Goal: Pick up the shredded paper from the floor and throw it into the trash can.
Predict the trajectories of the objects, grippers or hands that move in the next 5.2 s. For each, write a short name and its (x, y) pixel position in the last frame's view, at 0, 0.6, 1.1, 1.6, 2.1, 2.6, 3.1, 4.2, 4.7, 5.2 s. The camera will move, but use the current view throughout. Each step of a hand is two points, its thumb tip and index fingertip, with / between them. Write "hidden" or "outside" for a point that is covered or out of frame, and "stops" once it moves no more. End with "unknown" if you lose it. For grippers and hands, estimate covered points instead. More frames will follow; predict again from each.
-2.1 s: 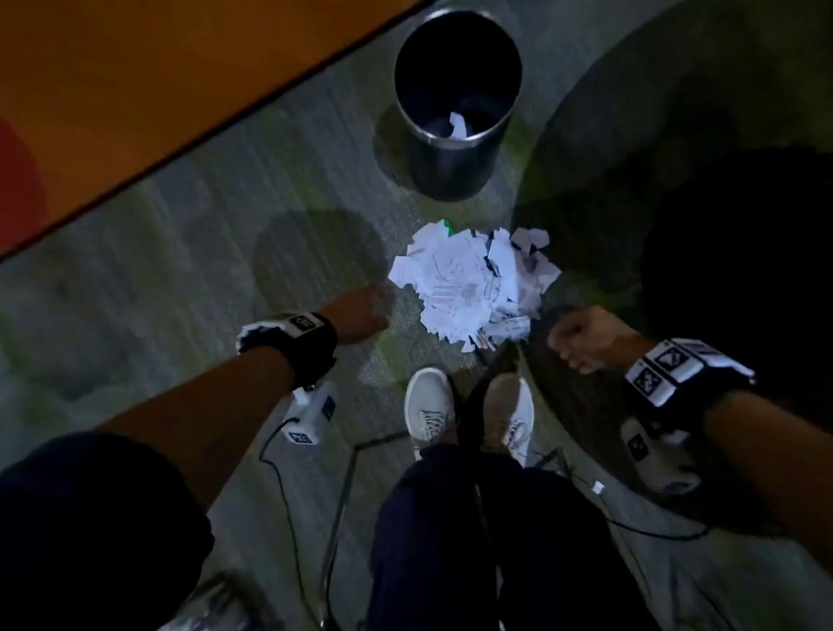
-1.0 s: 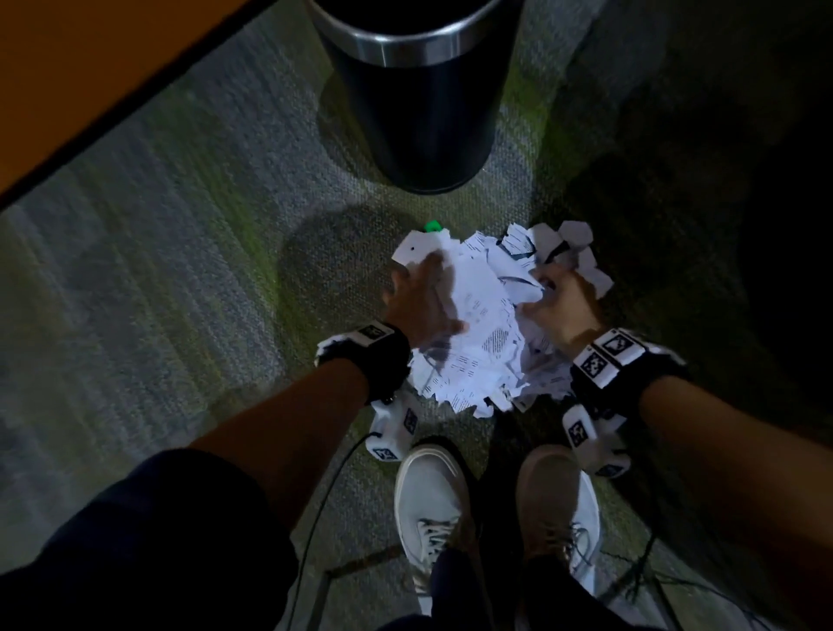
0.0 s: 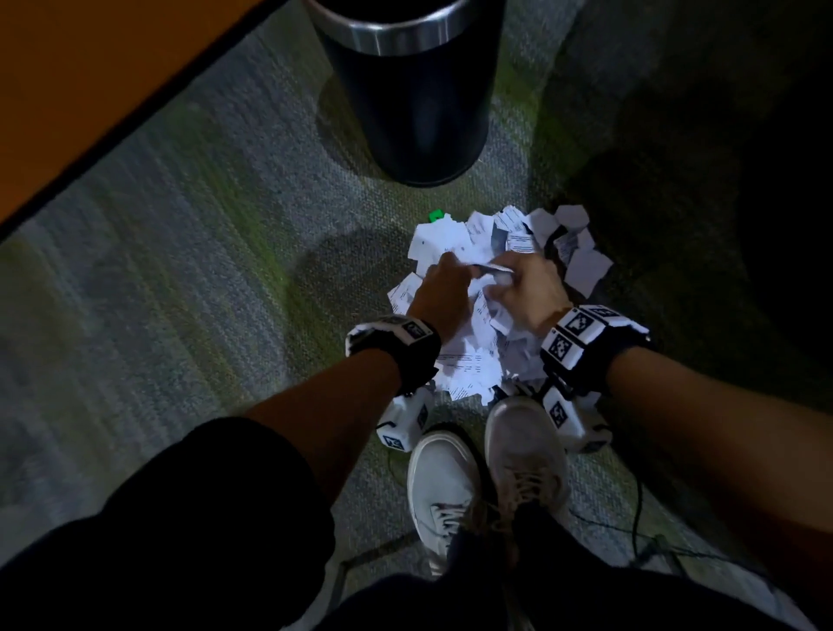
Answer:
handful of white paper scraps: hidden (435, 96) outside hidden hidden hidden hidden hidden hidden hidden
handful of white paper scraps: (495, 273) (569, 115) outside (471, 1) hidden hidden hidden hidden hidden hidden
handful of white paper scraps: hidden hidden hidden hidden hidden hidden (449, 280) outside hidden hidden
left hand: (463, 296)/(482, 271) (444, 99)/(432, 96) outside (389, 217)/(393, 223) (422, 240)/(411, 221) (407, 220)/(408, 228) (462, 307)/(446, 256) outside (349, 27)/(362, 30) (463, 355)/(433, 280)
right hand: (493, 288)/(487, 271) (548, 108)/(552, 89) outside outside (476, 248)/(491, 241) (462, 235)/(466, 216) (452, 323)/(458, 258) outside (522, 10)/(525, 10) (473, 327)/(492, 254)

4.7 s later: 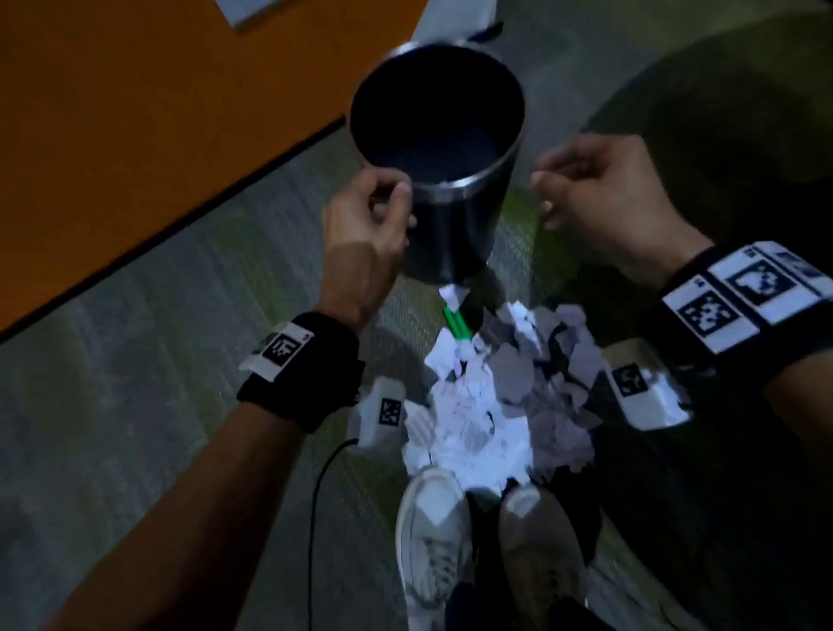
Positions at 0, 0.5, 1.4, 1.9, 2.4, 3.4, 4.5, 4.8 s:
pile of torn white paper: (501, 397) (501, 397) (515, 430) (516, 417) (509, 433) stops
large bunch of torn paper: hidden hidden (499, 430) (504, 420) (530, 378) hidden hidden hidden
handful of white paper scraps: hidden hidden hidden hidden hidden hidden (442, 422) (426, 446)
left hand: (402, 185)/(411, 186) (476, 440)/(446, 365) (468, 431)/(442, 394) (467, 421)/(460, 393) (484, 367)/(468, 339) (386, 149)/(394, 137) (433, 423)/(430, 421) (411, 466)/(417, 430)
right hand: (533, 178)/(534, 175) (487, 414)/(502, 344) (548, 455)/(573, 455) (540, 441)/(555, 421) (587, 393)/(598, 380) (507, 113)/(522, 70) (453, 513)/(422, 464) (476, 504)/(460, 496)

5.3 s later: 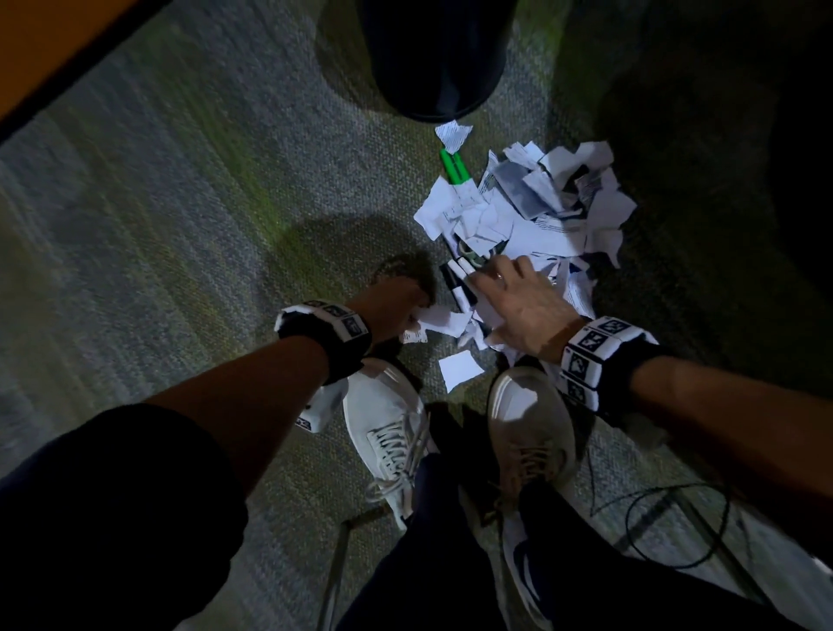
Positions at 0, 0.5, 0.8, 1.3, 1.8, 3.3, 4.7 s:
handful of white paper scraps: (440, 320) (442, 302) (452, 314) (442, 200) (447, 206) hidden hidden
handful of white paper scraps: hidden (489, 294) (517, 274) (505, 228) (492, 225) hidden hidden
left hand: (415, 322)/(416, 309) (432, 320)/(424, 302) (429, 323)/(431, 321) (439, 224)/(418, 214) (448, 239)/(430, 227) outside/(432, 23) (583, 182)/(542, 127)
right hand: (495, 341)/(478, 280) (484, 277)/(474, 273) (509, 263)/(506, 244) (483, 235)/(494, 216) (486, 234)/(480, 223) (632, 39)/(621, 38) (614, 192)/(635, 177)

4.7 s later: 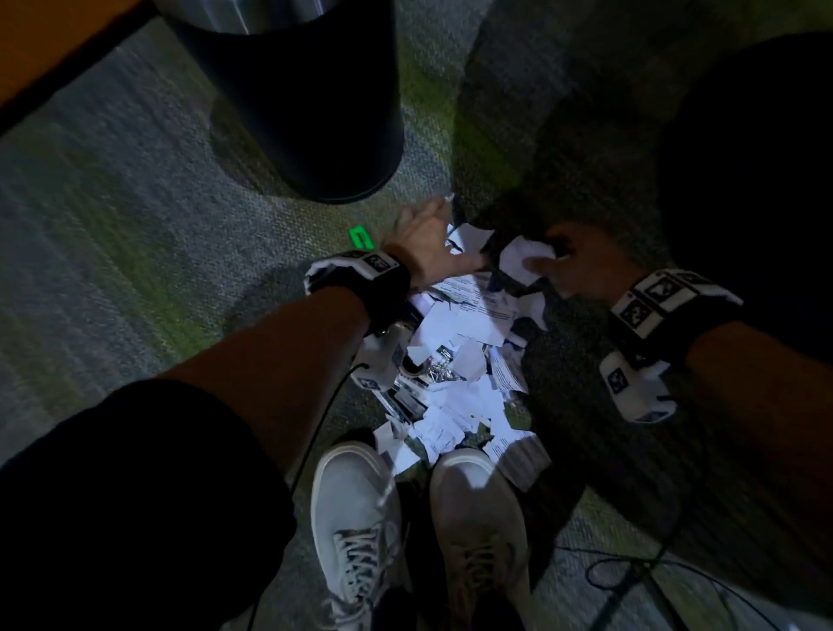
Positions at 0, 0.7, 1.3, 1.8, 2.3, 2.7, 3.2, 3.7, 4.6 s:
crumpled bunch of paper scraps: (466, 239) (440, 257) (443, 241) (454, 320) (476, 326) (382, 297) (419, 353) (394, 309) (348, 277)
crumpled bunch of paper scraps: (525, 259) (490, 252) (473, 251) (527, 308) (528, 287) (477, 313) (443, 342) (478, 244) (427, 246)
left hand: (490, 257)/(447, 201) (454, 247)/(452, 247) (440, 237)/(426, 214) (461, 336)/(457, 312) (465, 332)/(463, 305) (396, 317)/(395, 297) (412, 369)/(401, 367) (395, 321)/(396, 314) (361, 300)/(347, 274)
right hand: (524, 262)/(544, 243) (498, 260)/(507, 259) (468, 276)/(477, 270) (531, 342)/(535, 299) (519, 301)/(509, 300) (460, 333)/(470, 316) (456, 363)/(436, 350) (473, 266)/(487, 254) (438, 248)/(438, 226)

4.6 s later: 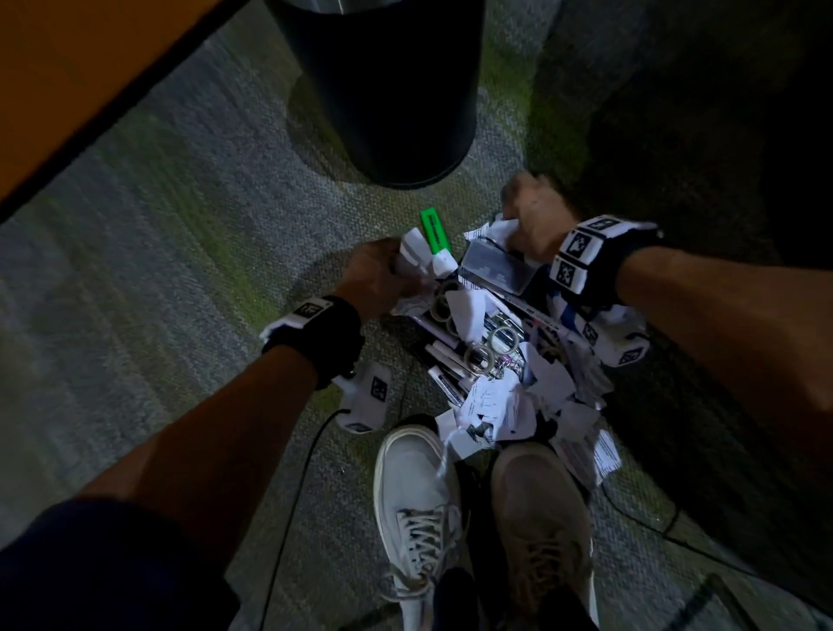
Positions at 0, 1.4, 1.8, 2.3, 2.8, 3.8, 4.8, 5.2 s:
crumpled bunch of paper scraps: (416, 263) (423, 240) (440, 219) (440, 214) (436, 152) (482, 123) hidden hidden
crumpled bunch of paper scraps: (497, 233) (517, 234) (525, 218) (503, 222) (544, 185) (592, 118) hidden hidden
left hand: (429, 286)/(415, 260) (432, 249)/(423, 247) (442, 229)/(439, 215) (446, 222)/(443, 208) (442, 154)/(443, 139) (507, 117)/(503, 94) (487, 174)/(480, 178) (461, 326)/(456, 329)
right hand: (509, 235)/(510, 212) (526, 247)/(546, 226) (523, 239)/(526, 201) (504, 236)/(520, 222) (530, 206)/(550, 179) (552, 115)/(568, 128) (554, 161)/(537, 161) (549, 334)/(554, 321)

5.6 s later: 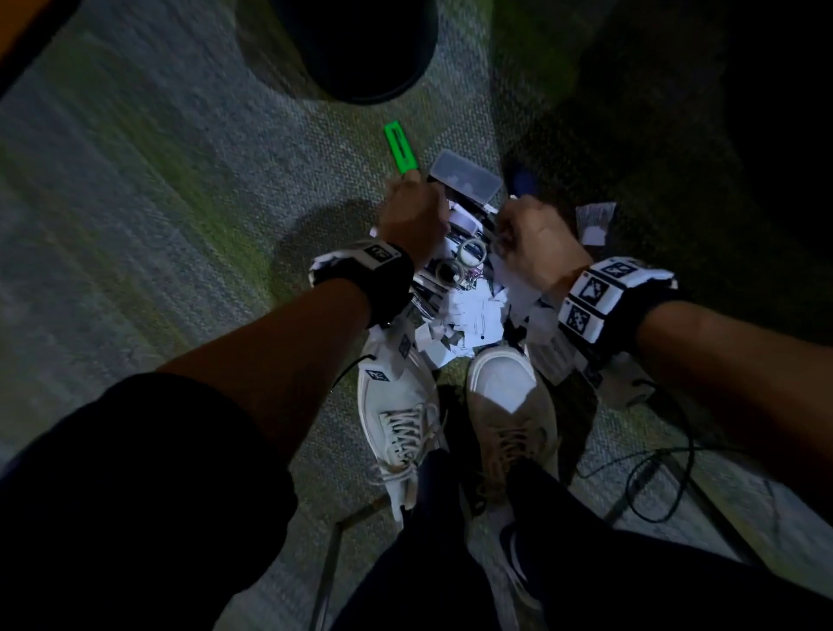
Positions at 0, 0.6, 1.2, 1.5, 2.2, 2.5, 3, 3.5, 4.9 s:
small bunch of paper scraps: hidden (468, 294) (454, 292) (421, 310) (407, 302) (426, 304) (393, 308) (395, 291) (400, 283)
small bunch of paper scraps: hidden (511, 279) (515, 290) (469, 303) (454, 308) (464, 315) (433, 350) (423, 352) (434, 357)
left hand: (437, 226)/(440, 226) (472, 305)/(475, 293) (448, 306)/(469, 274) (425, 273)/(427, 260) (375, 304)/(383, 291) (436, 342)/(407, 275) (378, 304)/(390, 299) (384, 307)/(384, 297) (372, 292)/(372, 288)
right hand: (504, 243)/(501, 230) (511, 268)/(513, 267) (508, 287)/(511, 278) (481, 300)/(474, 292) (473, 301)/(439, 286) (470, 296)/(453, 288) (443, 352)/(413, 335) (419, 332)/(415, 329) (442, 347)/(417, 328)

